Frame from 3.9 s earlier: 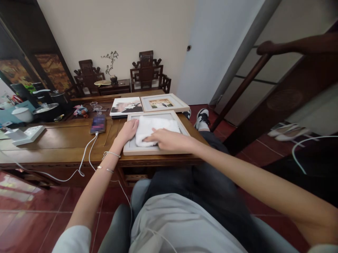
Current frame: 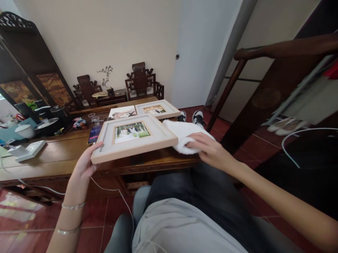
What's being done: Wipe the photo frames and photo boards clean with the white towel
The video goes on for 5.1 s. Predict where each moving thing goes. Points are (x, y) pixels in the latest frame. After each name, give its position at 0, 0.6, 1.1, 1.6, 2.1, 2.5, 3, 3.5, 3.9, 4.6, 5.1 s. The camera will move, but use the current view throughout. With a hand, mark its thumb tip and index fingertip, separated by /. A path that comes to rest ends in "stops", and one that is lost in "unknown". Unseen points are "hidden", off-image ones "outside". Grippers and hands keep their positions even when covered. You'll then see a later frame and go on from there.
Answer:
white towel: (187, 136) (188, 143) stops
light wooden frame with green garden photo: hidden (153, 98) (168, 100) (170, 96) (177, 87) (183, 79) (167, 105) (162, 109) (159, 111) (155, 110) (155, 109)
light wooden frame with golden wedding photo: (155, 110) hidden hidden hidden (154, 106) (150, 104) (131, 143) (133, 145) (134, 145) stops
right hand: (197, 152)/(183, 152) (184, 99)/(174, 98) (195, 102)/(193, 99) (198, 101)/(198, 92) (209, 93)/(210, 83) (219, 87)/(219, 75) (193, 106)/(193, 101) unknown

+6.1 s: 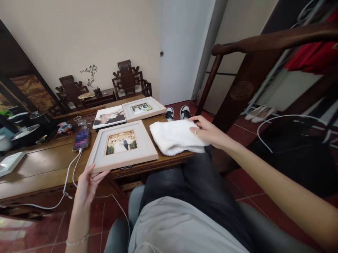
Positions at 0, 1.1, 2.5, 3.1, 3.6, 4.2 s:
white towel: (178, 136) (185, 118) (153, 107) (132, 123) (150, 125) (148, 118)
light wooden frame with golden wedding photo: (121, 143) (125, 142) (132, 139) stops
left hand: (95, 166)/(97, 163) (107, 144)/(107, 137) (117, 139)/(120, 135) (119, 138)/(121, 135) stops
right hand: (188, 129)/(185, 122) (192, 112)/(193, 117) (164, 122)/(149, 110) (133, 128)/(126, 130) (161, 131)/(149, 135) (151, 127)/(139, 125)

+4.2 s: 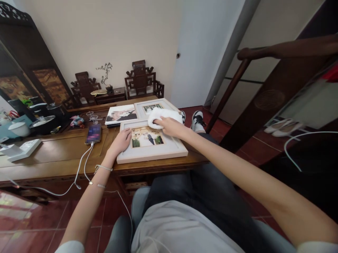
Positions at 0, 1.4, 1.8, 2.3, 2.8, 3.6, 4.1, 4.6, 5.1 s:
white towel: (164, 118) (159, 130) (161, 134) (153, 120) (151, 144) (153, 143) (158, 143) (169, 143) (159, 143)
right hand: (166, 127)/(154, 124) (162, 139)/(145, 134) (166, 142)/(149, 144) (155, 133)/(138, 131) (158, 152)/(140, 155) (160, 152)/(143, 158) (163, 153)/(148, 159) (168, 156)/(155, 157) (159, 155)/(147, 160)

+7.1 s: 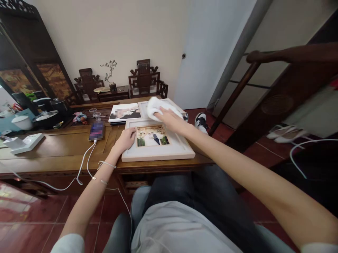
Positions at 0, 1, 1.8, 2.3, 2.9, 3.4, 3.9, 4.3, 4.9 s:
white towel: (164, 110) (189, 138) (185, 134) (177, 121) (185, 144) (174, 142) (167, 118) (180, 142) (166, 120)
right hand: (167, 122)/(153, 118) (190, 142)/(177, 147) (186, 142)/(174, 145) (178, 129)/(166, 129) (188, 152)/(174, 156) (174, 154)/(162, 157) (167, 126)/(157, 125) (186, 151)/(172, 155) (167, 131)/(154, 131)

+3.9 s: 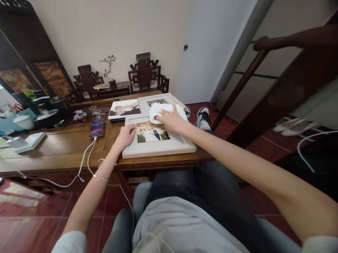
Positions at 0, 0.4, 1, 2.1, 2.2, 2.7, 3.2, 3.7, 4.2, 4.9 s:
white towel: (167, 113) (179, 138) (165, 116) (165, 136) (163, 141) (160, 115) (155, 134) (156, 131) (157, 121) (149, 137)
left hand: (135, 130)/(140, 130) (134, 131)/(139, 132) (135, 130)/(140, 130) (134, 131)/(139, 130) (134, 131)/(140, 130) (135, 130)/(140, 130) (134, 130)/(141, 130) (133, 131)/(140, 131) (134, 127)/(139, 123) (132, 123)/(136, 125)
right hand: (167, 122)/(156, 121) (186, 147)/(171, 151) (166, 126)/(154, 127) (172, 145)/(153, 148) (172, 149)/(151, 153) (162, 126)/(148, 126) (160, 143)/(143, 147) (154, 139)/(144, 143) (155, 131)/(138, 130) (146, 150)/(140, 155)

